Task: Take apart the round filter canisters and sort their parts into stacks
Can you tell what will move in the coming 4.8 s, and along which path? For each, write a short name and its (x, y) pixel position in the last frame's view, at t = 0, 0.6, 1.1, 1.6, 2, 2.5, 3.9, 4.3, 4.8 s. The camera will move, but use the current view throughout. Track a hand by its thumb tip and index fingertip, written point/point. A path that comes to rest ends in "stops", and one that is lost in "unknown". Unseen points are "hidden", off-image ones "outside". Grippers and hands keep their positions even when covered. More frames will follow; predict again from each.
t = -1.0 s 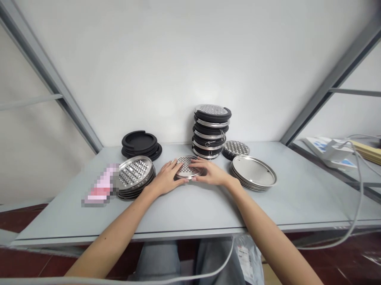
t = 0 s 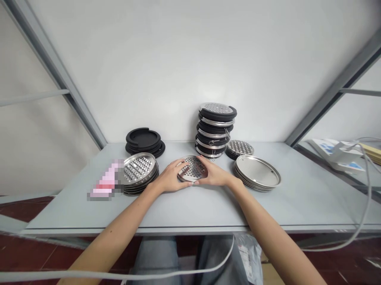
shiny perforated metal lid: (192, 169) (193, 169) (194, 169) (194, 165) (194, 161) (193, 160) (134, 160) (136, 168) (136, 167)
left hand: (191, 185)/(190, 163) (193, 183)/(187, 159) (193, 183)/(187, 159) (192, 184)/(186, 158) (188, 170)/(186, 159) (182, 163)/(182, 157) (195, 190)/(196, 172) (196, 190)/(194, 170) (195, 191)/(193, 170)
right hand: (197, 184)/(195, 155) (198, 184)/(197, 155) (198, 184)/(197, 155) (196, 177)/(197, 154) (203, 162)/(201, 149) (208, 159)/(204, 156) (143, 155)/(150, 156) (150, 156)/(155, 154) (199, 157)/(195, 156)

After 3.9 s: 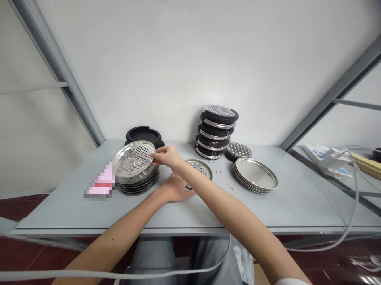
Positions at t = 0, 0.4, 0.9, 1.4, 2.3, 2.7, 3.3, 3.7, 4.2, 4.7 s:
left hand: (196, 191)/(196, 173) (196, 191)/(194, 170) (196, 192)/(194, 171) (191, 184)/(190, 168) (190, 180)/(187, 166) (189, 179)/(189, 170) (188, 177)/(182, 159) (185, 176)/(177, 158) (193, 180)/(189, 165) (195, 189)/(192, 168)
right hand: (145, 154)/(152, 155) (152, 155)/(156, 153) (200, 158)/(196, 157) (214, 162)/(209, 160) (213, 167)/(209, 163) (211, 169)/(209, 168) (210, 166)/(210, 165) (210, 163)/(207, 163) (209, 164)/(208, 165) (205, 166)/(204, 166)

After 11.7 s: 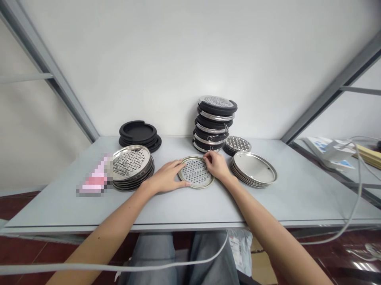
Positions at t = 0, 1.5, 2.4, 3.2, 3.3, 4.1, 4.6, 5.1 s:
flat perforated inner disc: (196, 172) (197, 172) (187, 168) (189, 170) stops
round metal base tray: (196, 173) hidden (185, 168) (188, 171) (188, 171) (188, 170) (190, 171) (192, 173)
right hand: (205, 158)/(204, 159) (205, 159)/(203, 160) (210, 160)/(208, 160) (198, 163)/(196, 163) (198, 163)/(196, 163) (200, 161)/(197, 161) (199, 161)/(197, 159) (201, 160)/(201, 156)

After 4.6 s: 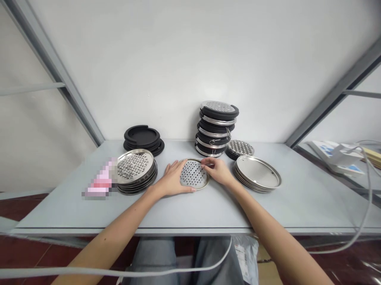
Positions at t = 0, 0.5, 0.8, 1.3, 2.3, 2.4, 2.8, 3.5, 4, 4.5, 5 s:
flat perforated inner disc: (193, 173) (194, 174) (194, 175) (195, 173) (194, 166) (192, 169) (192, 173) (207, 168) (250, 143) (239, 145) (240, 146)
round metal base tray: (193, 175) (195, 177) (195, 179) stops
left hand: (195, 191)/(188, 160) (192, 194)/(191, 158) (191, 196)/(192, 159) (193, 198)/(189, 157) (194, 186)/(187, 151) (193, 190)/(188, 153) (192, 194)/(190, 154) (194, 194)/(188, 153) (190, 176)/(192, 163) (189, 173)/(191, 169) (188, 172)/(191, 169)
right hand: (202, 165)/(200, 163) (204, 164)/(204, 160) (204, 165)/(204, 161) (205, 162)/(206, 159) (199, 171)/(200, 151) (196, 187)/(196, 153) (197, 195)/(193, 157) (210, 190)/(210, 155) (244, 146)/(258, 136) (234, 149)/(247, 140) (236, 148)/(248, 138)

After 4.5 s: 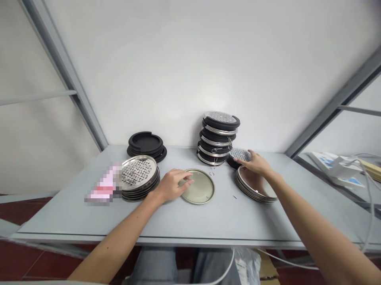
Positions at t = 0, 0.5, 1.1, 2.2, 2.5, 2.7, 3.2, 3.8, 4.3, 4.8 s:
round metal base tray: (197, 187) (197, 187) (195, 187) (200, 176) (258, 170) (276, 177) (260, 180) stops
left hand: (192, 181)/(194, 176) (191, 180)/(194, 177) (193, 200)/(192, 171) (187, 176)/(189, 165) (187, 175)/(189, 163) (190, 178)/(192, 166) (189, 177)/(192, 169) (190, 183)/(192, 174) (190, 179)/(194, 172) (190, 180)/(194, 176)
right hand: (236, 158)/(248, 150) (238, 157)/(249, 148) (208, 171)/(203, 170) (206, 184)/(199, 183) (256, 187)/(252, 184) (265, 187)/(261, 185) (256, 192)/(254, 189) (208, 167)/(201, 164) (219, 121)/(222, 112) (218, 125)/(220, 122)

